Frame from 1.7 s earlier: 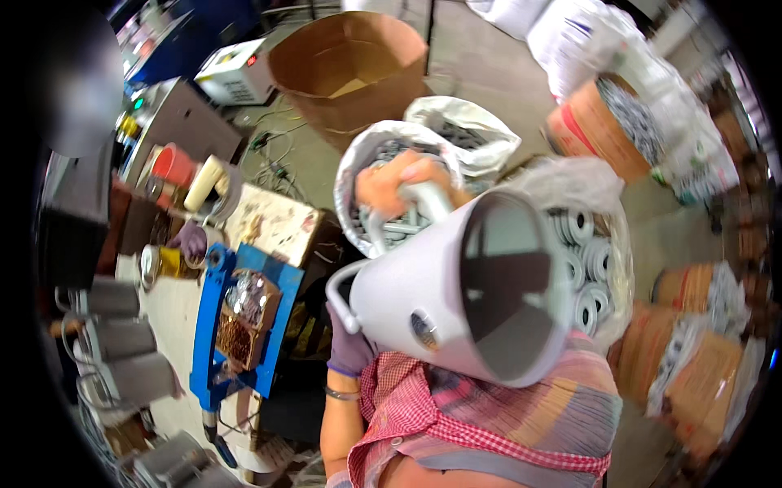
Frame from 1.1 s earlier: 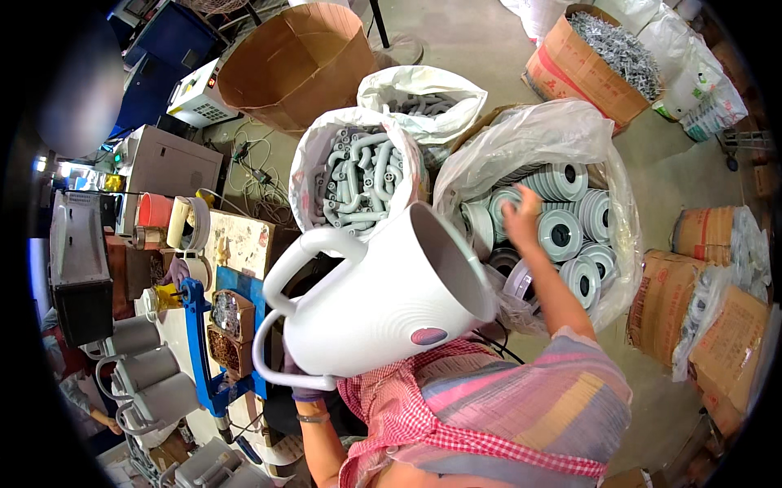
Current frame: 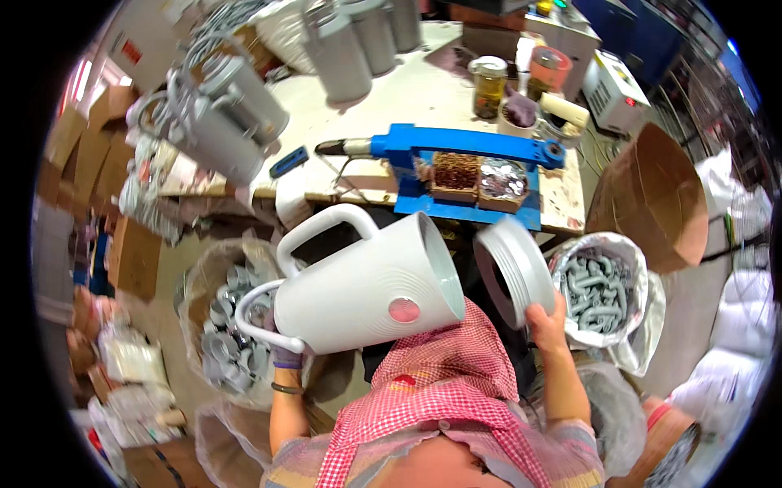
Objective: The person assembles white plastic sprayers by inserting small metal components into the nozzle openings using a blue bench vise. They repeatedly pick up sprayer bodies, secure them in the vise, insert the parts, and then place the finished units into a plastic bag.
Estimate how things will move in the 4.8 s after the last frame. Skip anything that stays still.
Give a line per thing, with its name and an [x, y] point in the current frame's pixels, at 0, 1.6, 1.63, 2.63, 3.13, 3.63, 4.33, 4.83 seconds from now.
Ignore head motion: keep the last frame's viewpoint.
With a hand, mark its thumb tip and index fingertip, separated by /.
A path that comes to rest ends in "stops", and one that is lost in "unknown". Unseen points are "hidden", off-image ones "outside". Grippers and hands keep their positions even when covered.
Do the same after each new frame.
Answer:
grey plastic flask shell: [360, 290] [234, 308] [230, 308] [264, 325] [276, 327] [279, 333] [316, 334] [318, 340]
round grey base cap: [514, 271] [337, 237] [335, 236] [391, 342] [402, 340] [404, 340] [436, 365] [438, 364]
left hand: [280, 315]/[280, 301] [189, 393]/[195, 381] [187, 394]/[189, 383] [208, 333]/[212, 311] [223, 325]/[228, 308] [221, 327]/[229, 308] [236, 300]/[239, 285] [233, 312]/[238, 295]
right hand: [524, 307]/[518, 281] [308, 266]/[304, 249] [308, 256]/[300, 247] [313, 201]/[307, 196] [311, 198]/[307, 194] [312, 202]/[309, 198] [339, 340]/[327, 322] [339, 346]/[323, 325]

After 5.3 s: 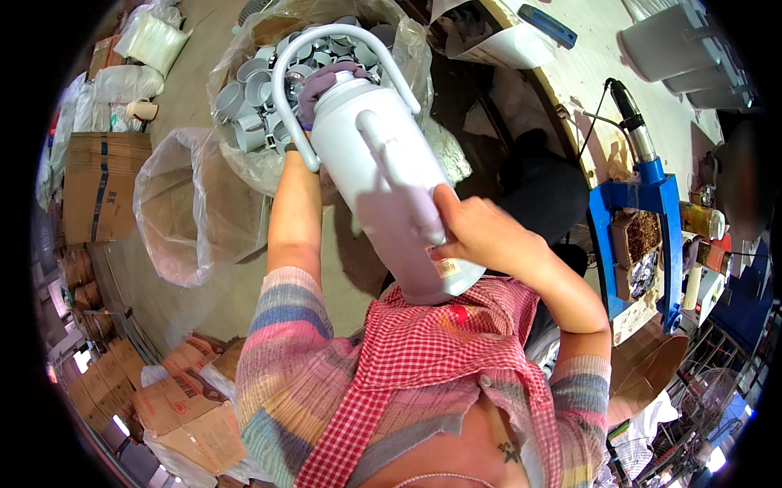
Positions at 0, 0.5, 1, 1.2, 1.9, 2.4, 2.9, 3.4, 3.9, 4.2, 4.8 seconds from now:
grey plastic flask shell: [389, 189] [330, 159] [292, 118] [308, 109] stops
grey plastic flask shell: [666, 44] [666, 44] [666, 44] [666, 41] [600, 185] [536, 339] [579, 397] [578, 398] [577, 386] [574, 374] [577, 375]
round grey base cap: [445, 289] [435, 199] [312, 64] [326, 68] stops
small label sticker: [445, 264] [415, 194] hidden hidden hidden hidden hidden hidden hidden hidden hidden
left hand: [324, 79]/[354, 66] [217, 121]/[226, 99] [237, 198]/[254, 187] [241, 203]/[264, 200] [584, 151]/[587, 138] [626, 277]/[628, 269] [621, 229]/[624, 217] [630, 229]/[633, 221] [680, 322]/[680, 314] [675, 322]/[678, 316] [626, 275]/[629, 265]
right hand: [442, 252]/[457, 202] [509, 277]/[518, 191] unknown

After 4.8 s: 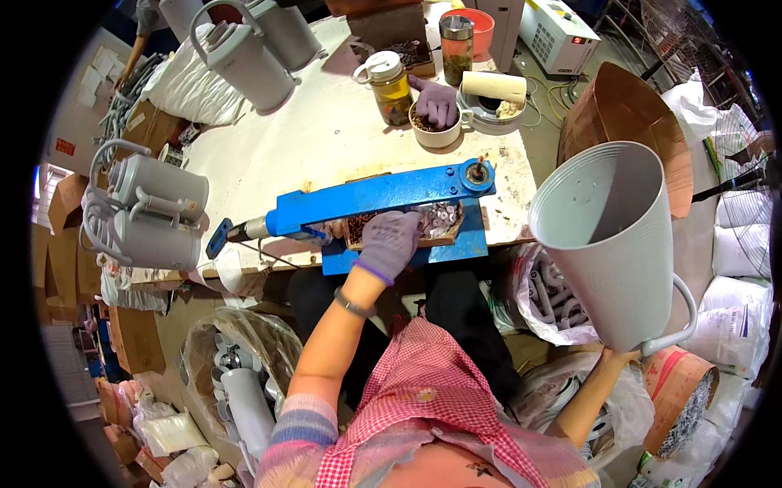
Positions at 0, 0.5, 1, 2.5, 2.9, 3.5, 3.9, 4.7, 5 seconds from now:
grey plastic flask shell: [607, 246] [604, 244] [578, 261] [483, 191] [411, 202] [401, 211] [389, 197] [409, 183] [421, 188]
grey plastic side handle: hidden hidden hidden hidden hidden hidden [591, 268] [676, 222] [638, 115]
left hand: [426, 228]/[419, 218] [415, 222]/[414, 213] [423, 221]/[421, 212] [373, 210]/[385, 217] [316, 238]/[325, 238] [313, 244]/[305, 229] [303, 232]/[301, 223] [334, 220]/[331, 215] [352, 223]/[349, 217]
right hand: [647, 330]/[642, 314] [642, 331]/[637, 317] [639, 330]/[634, 316] [616, 167]/[604, 155] [545, 181]/[533, 160] [578, 257]/[578, 274] [558, 260]/[565, 257] [668, 255]/[678, 239] [679, 254]/[669, 168]

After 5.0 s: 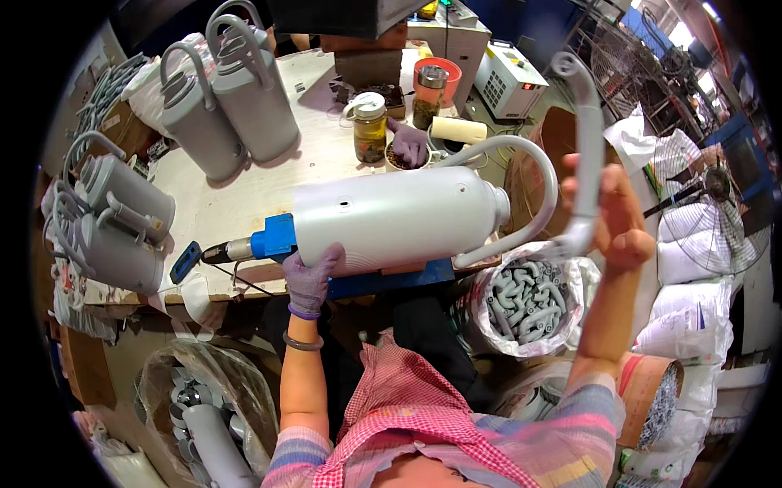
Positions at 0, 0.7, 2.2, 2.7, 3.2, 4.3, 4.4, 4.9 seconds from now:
grey plastic flask shell: [393, 220] [387, 216] [385, 218] [395, 216] [513, 245] [513, 242] [512, 244] [512, 257]
grey plastic side handle: [588, 152] [401, 132] [391, 158] [384, 143] [547, 191] [553, 211] [552, 212] [554, 222]
left hand: [337, 248]/[331, 244] [349, 254]/[342, 249] [357, 261]/[349, 254] [325, 273]/[323, 259] [362, 250]/[352, 245] [457, 198]/[447, 194] [457, 197]/[447, 192] [392, 258]/[386, 250]
right hand: [623, 240]/[610, 186] [414, 149]/[423, 151] [403, 173]/[411, 164] [376, 164]/[404, 150] [549, 201]/[565, 205] [552, 225]/[559, 225] [551, 225]/[558, 225] [554, 237]/[560, 235]

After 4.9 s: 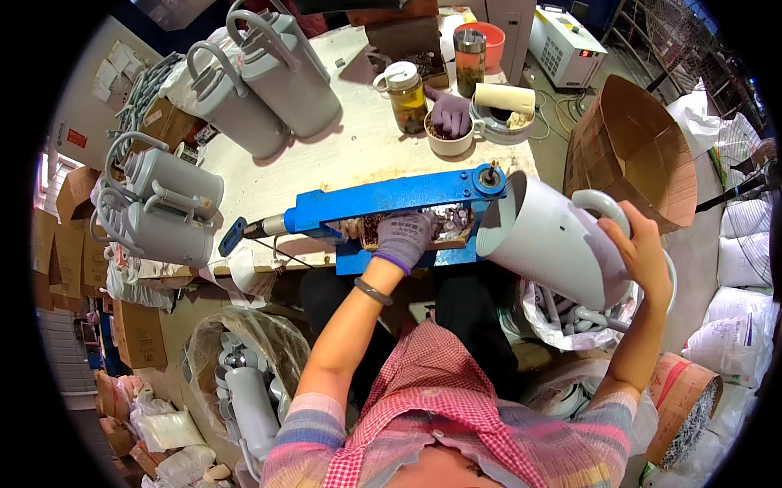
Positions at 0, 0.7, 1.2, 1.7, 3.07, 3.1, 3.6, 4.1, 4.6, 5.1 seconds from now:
grey plastic flask shell: [556, 242] [563, 237] [560, 222] [526, 178] [506, 184] [506, 185] [510, 179] [597, 380] [491, 346] [449, 321]
grey plastic side handle: [605, 205] [609, 208] [607, 187] [539, 119] [529, 158] [530, 158] [548, 146] [521, 232] [501, 283] [422, 264]
left hand: [432, 233]/[428, 224] [468, 191]/[472, 175] [482, 179]/[490, 162] [443, 167]/[458, 170] [471, 181]/[472, 187] [471, 181]/[472, 186] [473, 182]/[478, 186] [469, 312]/[487, 313] [424, 331]/[431, 310] [369, 353]/[366, 331]
right hand: [603, 222]/[611, 220] [607, 223]/[615, 223] [609, 198]/[616, 202] [542, 128]/[566, 132] [512, 159]/[548, 163] [512, 159]/[547, 162] [501, 147]/[533, 151] [672, 299]/[645, 308] [591, 421]/[600, 430] [593, 432]/[592, 435]

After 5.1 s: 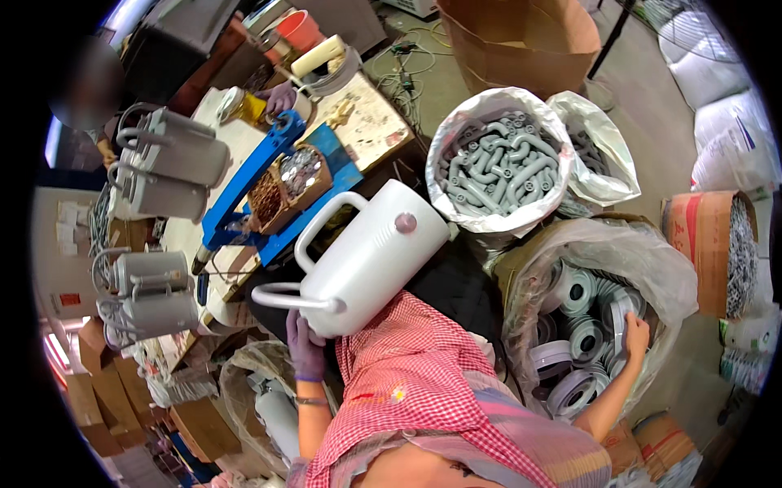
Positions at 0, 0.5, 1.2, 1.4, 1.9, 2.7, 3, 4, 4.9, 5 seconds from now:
grey plastic flask shell: [373, 260] [317, 306] [228, 361] [240, 393] [227, 421] [269, 376] [288, 344] [279, 355] [286, 346] [289, 343]
round grey base cap: [624, 317] [378, 242] [236, 269] [223, 346] [234, 340] [297, 376] [329, 356] [307, 369] [321, 355] [327, 353]
grey plastic side handle: [318, 222] [277, 242] [260, 377] [260, 416] [270, 454] [278, 401] [280, 349] [279, 378] [287, 379] [287, 373]
flat blue and black tool: [203, 288] [203, 288] [203, 288] [203, 288] [203, 288] [203, 288] [203, 289] [190, 276] [208, 285] [208, 285]
white label backing strip: [222, 310] [222, 310] [222, 310] [222, 310] [222, 310] [222, 310] [218, 303] [226, 293] [235, 299] [234, 296]
left hand: [309, 319]/[303, 302] [259, 354]/[267, 336] [228, 448]/[216, 421] [244, 443]/[233, 419] [240, 482]/[222, 485] [228, 383]/[216, 364] [243, 333]/[240, 324] [237, 346]/[236, 329] [235, 342]/[236, 318] [235, 341]/[237, 319]
right hand: [625, 312]/[628, 316] [395, 304]/[383, 234] [257, 307]/[257, 274] [270, 391]/[228, 359] [231, 342]/[239, 339] [228, 292]/[208, 281] [222, 291]/[206, 274] [201, 272]/[197, 263] [248, 298]/[226, 289] [245, 295]/[224, 287]

